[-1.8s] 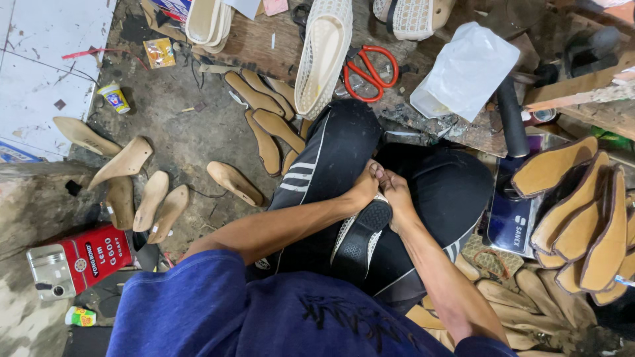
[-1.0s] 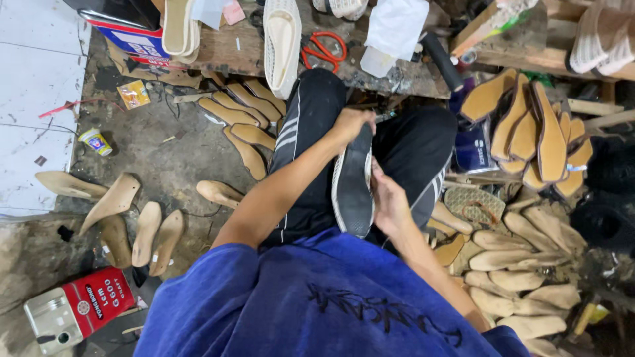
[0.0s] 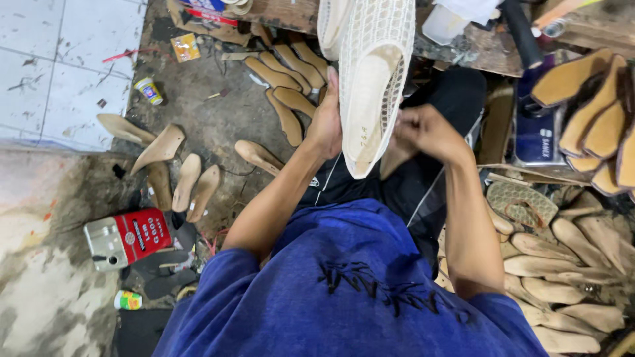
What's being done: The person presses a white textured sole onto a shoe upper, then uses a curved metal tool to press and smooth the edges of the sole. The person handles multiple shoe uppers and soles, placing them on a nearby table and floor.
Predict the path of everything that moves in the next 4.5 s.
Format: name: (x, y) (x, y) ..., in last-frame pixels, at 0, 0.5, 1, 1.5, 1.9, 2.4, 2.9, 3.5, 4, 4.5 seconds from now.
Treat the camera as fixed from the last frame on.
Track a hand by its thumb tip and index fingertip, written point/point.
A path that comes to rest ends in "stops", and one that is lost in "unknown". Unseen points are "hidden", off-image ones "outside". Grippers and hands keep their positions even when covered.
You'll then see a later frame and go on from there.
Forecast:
white mesh shoe with black sole: (372, 74) (372, 70) (410, 79) (431, 101) (430, 100) (379, 78) (369, 108) (342, 78) (294, 28) (298, 14)
wooden shoe last: (397, 154) (387, 176) (385, 199) (385, 199) (385, 199) (385, 199) (385, 199) (385, 199) (390, 180) (396, 184)
left hand: (330, 72)/(385, 73) (332, 64)/(374, 55) (392, 138)/(390, 96) (396, 140)/(396, 126) (398, 138)/(396, 120) (344, 117)/(371, 95) (325, 104)/(362, 91) (303, 60)/(357, 59) (285, 5)/outside (296, 3)/outside
right hand: (390, 131)/(385, 135) (370, 192)/(381, 175) (394, 145)/(433, 106) (409, 116)/(423, 102) (409, 113)/(420, 100) (376, 142)/(394, 106) (375, 156)/(372, 140) (350, 167)/(358, 149) (368, 174)/(383, 139) (371, 185)/(398, 148)

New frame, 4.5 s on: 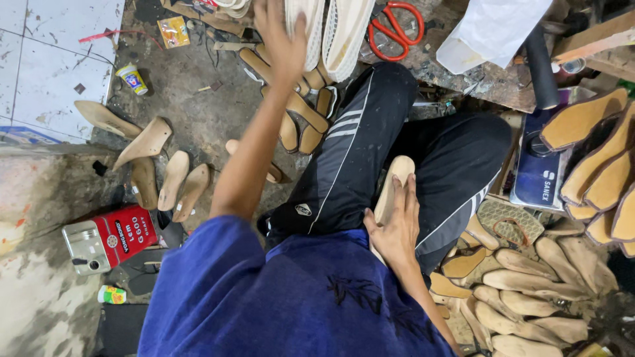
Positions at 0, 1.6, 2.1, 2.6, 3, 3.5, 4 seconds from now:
wooden shoe last: (392, 203) (265, 141) stops
white mesh shoe with black sole: hidden outside outside (628, 260) (437, 204) (493, 232) (515, 241)
wooden shoe last: hidden hidden hidden outside (417, 194) (472, 227) (499, 245)
bunch of tan insoles: (301, 111) (301, 111) (301, 111) (301, 111) (301, 111) (291, 100) (298, 104)
left hand: (302, 11)/outside (257, 172)/(246, 162) (245, 171)/(243, 164) (378, 166)/(390, 177) (399, 150)/(413, 155) (296, 123)/(283, 119) (302, 102)/(274, 111)
right hand: (369, 213)/(399, 177) outside outside outside (458, 165)/(469, 145) (529, 202)/(506, 176) (561, 209)/(518, 191)

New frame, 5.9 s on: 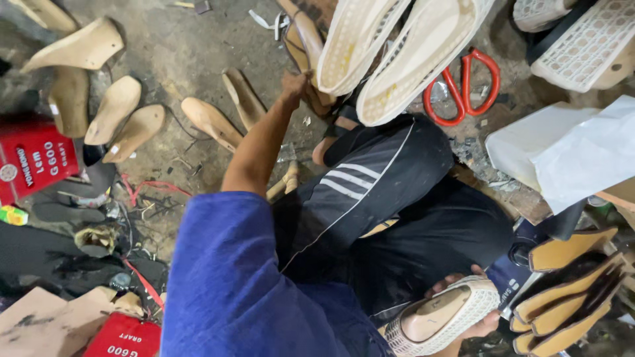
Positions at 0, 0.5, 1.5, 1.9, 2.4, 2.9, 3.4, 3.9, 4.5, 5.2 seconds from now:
white mesh shoe with black sole: (444, 317) (446, 309) (395, 255) (391, 241) (395, 227) (398, 227) (386, 230) (365, 226) (356, 231) (350, 230)
wooden shoe last: (434, 313) (432, 303) (380, 232) (380, 222) hidden hidden hidden hidden hidden hidden
bunch of tan insoles: (308, 61) (323, 56) stops
left hand: (325, 66)/(312, 62) (328, 85)/(330, 80) (391, 171)/(408, 176) (406, 177)/(415, 190) (413, 170)/(423, 179) (437, 183)/(439, 171) (439, 171)/(439, 166) (419, 163)/(421, 162) (402, 172)/(407, 169) (400, 170)/(405, 162)
right hand: (503, 315)/(474, 274) (500, 302)/(472, 266) (433, 219)/(441, 207) (426, 209)/(443, 199) (426, 193)/(452, 195) (460, 174)/(428, 173) (421, 169)/(408, 171) (422, 172)/(403, 165) (408, 180)/(398, 181) (405, 173)/(395, 179)

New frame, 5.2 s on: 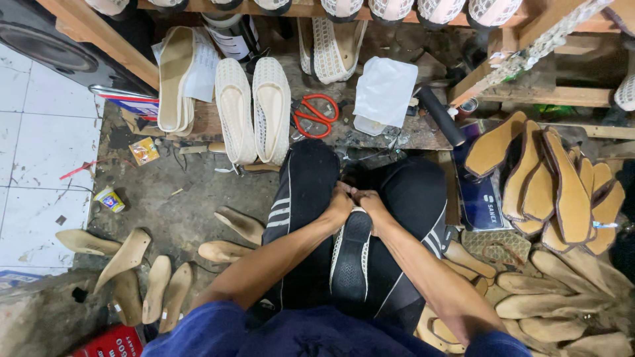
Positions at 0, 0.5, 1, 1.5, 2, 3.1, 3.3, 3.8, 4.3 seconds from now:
white mesh shoe with black sole: (350, 258) (348, 253) (351, 245) (351, 248) (346, 254) (351, 257) (352, 258) (359, 253) (366, 241)
left hand: (351, 192)/(350, 184) (351, 187)/(352, 181) (358, 172)/(360, 168) (357, 178)/(363, 177) (348, 183)/(355, 179) (351, 192)/(355, 191) (352, 191)/(355, 189) (358, 189)/(358, 183) (372, 174)/(377, 174)
right hand: (351, 189)/(346, 198) (345, 179)/(340, 190) (345, 174)/(338, 180) (348, 177)/(343, 186) (347, 179)/(344, 187) (353, 190)/(348, 201) (354, 190)/(347, 198) (357, 184)/(348, 192) (381, 167)/(373, 172)

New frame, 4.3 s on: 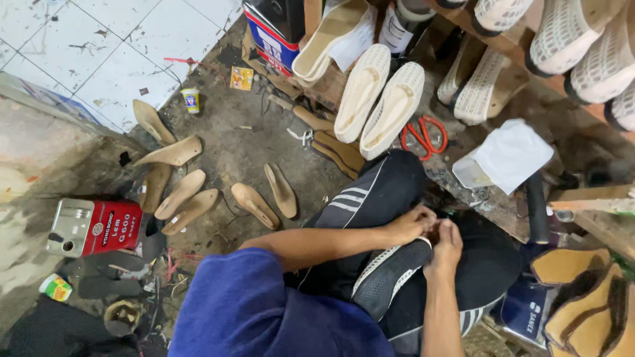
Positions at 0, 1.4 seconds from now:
white mesh shoe with black sole: (391, 276) (376, 191)
left hand: (437, 222)/(439, 224) (343, 179)/(375, 181)
right hand: (446, 222)/(435, 221) (341, 285)/(342, 282)

